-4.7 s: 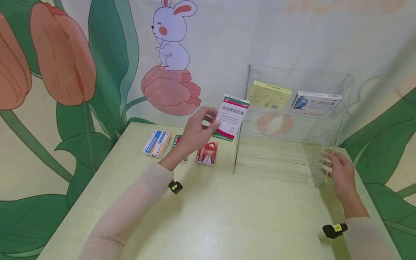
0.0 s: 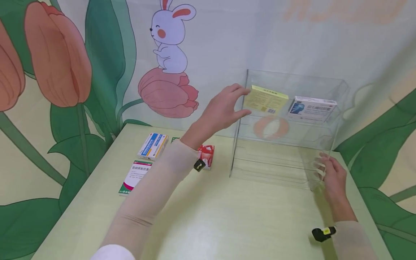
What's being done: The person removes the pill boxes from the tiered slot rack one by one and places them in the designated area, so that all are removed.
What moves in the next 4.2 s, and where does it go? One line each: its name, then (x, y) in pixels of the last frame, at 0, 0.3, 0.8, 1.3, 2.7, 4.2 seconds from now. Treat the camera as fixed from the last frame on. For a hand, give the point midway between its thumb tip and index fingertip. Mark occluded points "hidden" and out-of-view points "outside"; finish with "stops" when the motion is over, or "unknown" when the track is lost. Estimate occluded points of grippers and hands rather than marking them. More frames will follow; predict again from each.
yellow pill box: (266, 100) (266, 100) (267, 102) (268, 103) (232, 104) (173, 166)
left hand: (247, 105) (264, 101) (268, 100) (264, 100) (219, 108) (169, 162)

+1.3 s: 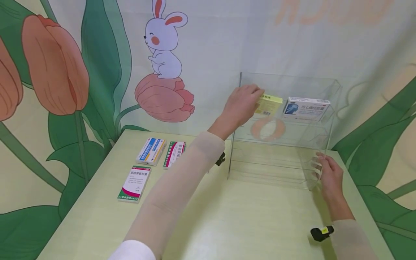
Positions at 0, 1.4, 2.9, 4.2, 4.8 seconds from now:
yellow pill box: (262, 104) (225, 107) (170, 170) (167, 183) (167, 183)
left hand: (258, 102) (213, 110) (167, 165) (163, 179) (162, 178)

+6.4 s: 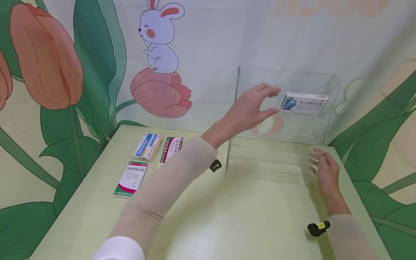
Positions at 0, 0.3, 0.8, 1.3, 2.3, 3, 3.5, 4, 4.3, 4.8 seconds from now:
white pill box with blue picture: (304, 105) (304, 105) (304, 105) (307, 105) (287, 88) (240, 102) (201, 146) (198, 173) (198, 180) (196, 184)
left hand: (274, 104) (292, 95) (298, 97) (293, 104) (267, 98) (222, 113) (191, 149) (190, 175) (191, 182) (188, 186)

